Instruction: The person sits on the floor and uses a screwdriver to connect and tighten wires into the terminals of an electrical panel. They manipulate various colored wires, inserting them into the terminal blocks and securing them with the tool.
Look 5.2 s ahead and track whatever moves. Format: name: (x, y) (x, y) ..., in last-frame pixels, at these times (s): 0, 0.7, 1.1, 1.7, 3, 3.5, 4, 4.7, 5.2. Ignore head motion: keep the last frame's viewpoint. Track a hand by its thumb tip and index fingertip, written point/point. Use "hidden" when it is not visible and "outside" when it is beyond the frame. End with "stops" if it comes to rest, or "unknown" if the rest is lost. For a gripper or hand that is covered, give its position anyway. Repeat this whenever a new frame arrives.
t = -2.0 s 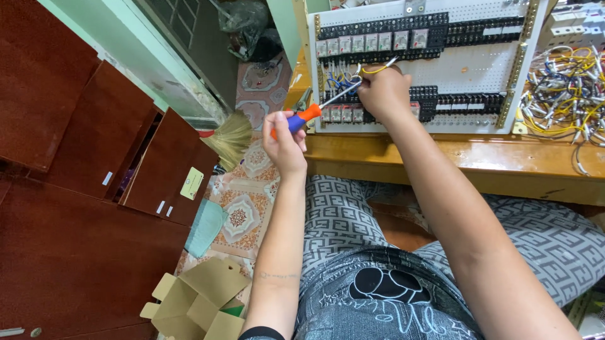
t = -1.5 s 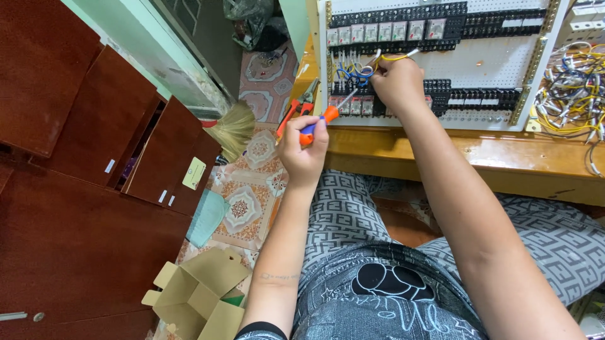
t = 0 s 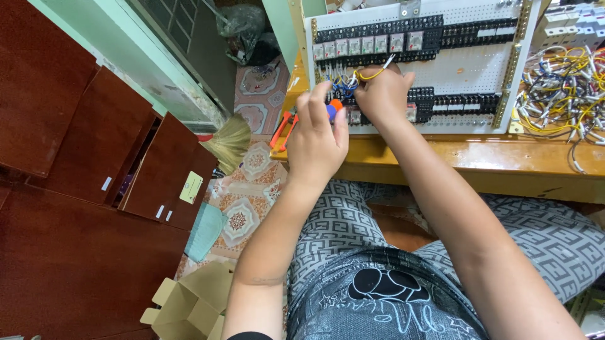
orange and blue screwdriver: (334, 108) (336, 110) (335, 108) (308, 136) (302, 125) (303, 126) (294, 113) (324, 92) (326, 82)
yellow wire with white ends: (372, 76) (376, 77) (362, 83) (359, 69) hidden hidden hidden hidden hidden
left hand: (342, 107)/(327, 83) (350, 113)/(329, 85) (337, 114)/(327, 90) (290, 135)/(291, 130) (283, 131)/(289, 123) (285, 132)/(289, 123) (282, 125)/(282, 119) (323, 106)/(320, 94) (327, 97)/(325, 85)
right hand: (364, 87)/(356, 83) (365, 88)/(360, 86) (358, 82)/(360, 75) (360, 90)/(367, 94) (415, 89)/(417, 91) (342, 84)/(352, 79) (365, 82)/(364, 89) (359, 89)/(363, 90) (360, 89)/(365, 88)

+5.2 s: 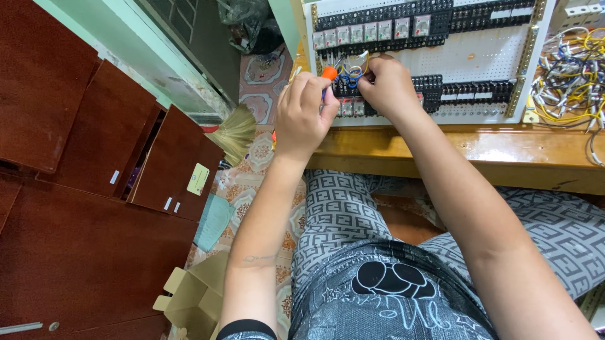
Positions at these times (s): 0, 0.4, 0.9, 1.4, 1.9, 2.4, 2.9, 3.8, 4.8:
orange and blue screwdriver: (328, 76) (333, 80) (340, 59) (336, 57) (298, 125) (293, 125) (319, 117) (330, 101) (324, 116)
left hand: (329, 92)/(326, 79) (334, 100)/(332, 86) (341, 53)/(334, 48) (342, 61)/(326, 21) (289, 135)/(267, 124) (287, 138)/(268, 128) (321, 130)/(307, 120) (338, 97)/(323, 93) (334, 122)/(284, 96)
right hand: (365, 80)/(370, 80) (365, 81)/(369, 78) (365, 80)/(371, 79) (363, 85)/(371, 85) (568, 65)/(571, 68) outside/(592, 81) (343, 91)/(355, 75) (369, 84)/(366, 66) (359, 77)/(357, 70)

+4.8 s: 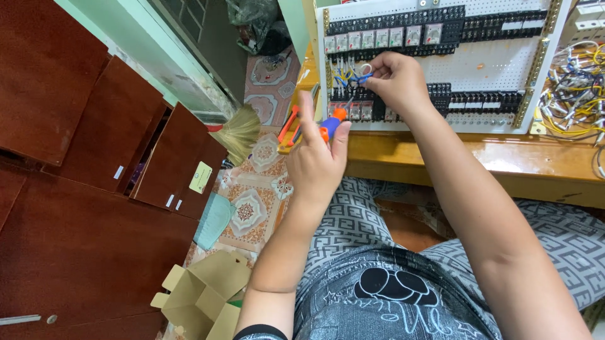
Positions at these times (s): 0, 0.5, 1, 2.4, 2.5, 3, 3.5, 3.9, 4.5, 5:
orange and blue screwdriver: (336, 119) (335, 117) (339, 119) (333, 69) (338, 67) (347, 57) (337, 55) (338, 56) (342, 56) (348, 53)
blue wire with white ends: (363, 77) (362, 78) (360, 75) (375, 108) (375, 107) (375, 108) (373, 108) (385, 94) (364, 87) (369, 90)
left hand: (345, 125)/(297, 98) (337, 128)/(322, 96) (345, 122)/(330, 106) (332, 83)/(327, 63) (335, 85)/(337, 60) (346, 61)/(342, 14) (345, 42)/(330, 32) (348, 57)/(325, 9) (349, 46)/(335, 35) (354, 59)/(341, 0)
right hand: (370, 82)/(369, 75) (373, 81)/(370, 75) (366, 81)/(361, 66) (389, 159)/(388, 137) (388, 158)/(387, 139) (388, 158)/(388, 140) (381, 158)/(380, 141) (393, 148)/(388, 122) (376, 99)/(375, 97) (379, 95)/(378, 94)

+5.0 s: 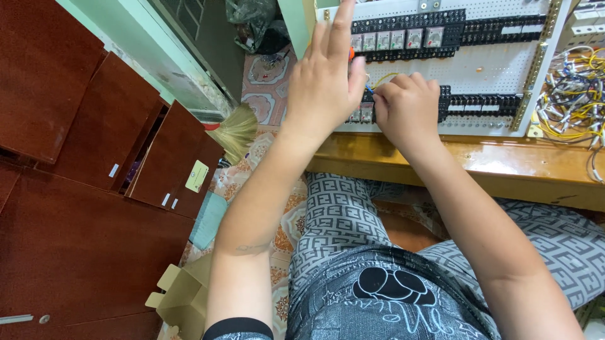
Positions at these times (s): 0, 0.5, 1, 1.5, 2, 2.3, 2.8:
orange and blue screwdriver: (351, 54) (345, 50) (339, 54) (316, 75) (313, 68) (321, 67) (342, 57)
left hand: (357, 59)/outside (363, 31)/(340, 41) (349, 42)/(340, 21) (307, 76)/(290, 60) (313, 74)/(297, 55) (323, 73)/(314, 54) (354, 46)/(333, 32)
right hand: (380, 97)/(379, 95) (379, 94)/(380, 94) (398, 110)/(397, 100) outside (359, 84)/(351, 72) (362, 78)/(360, 76) (364, 92)/(360, 87)

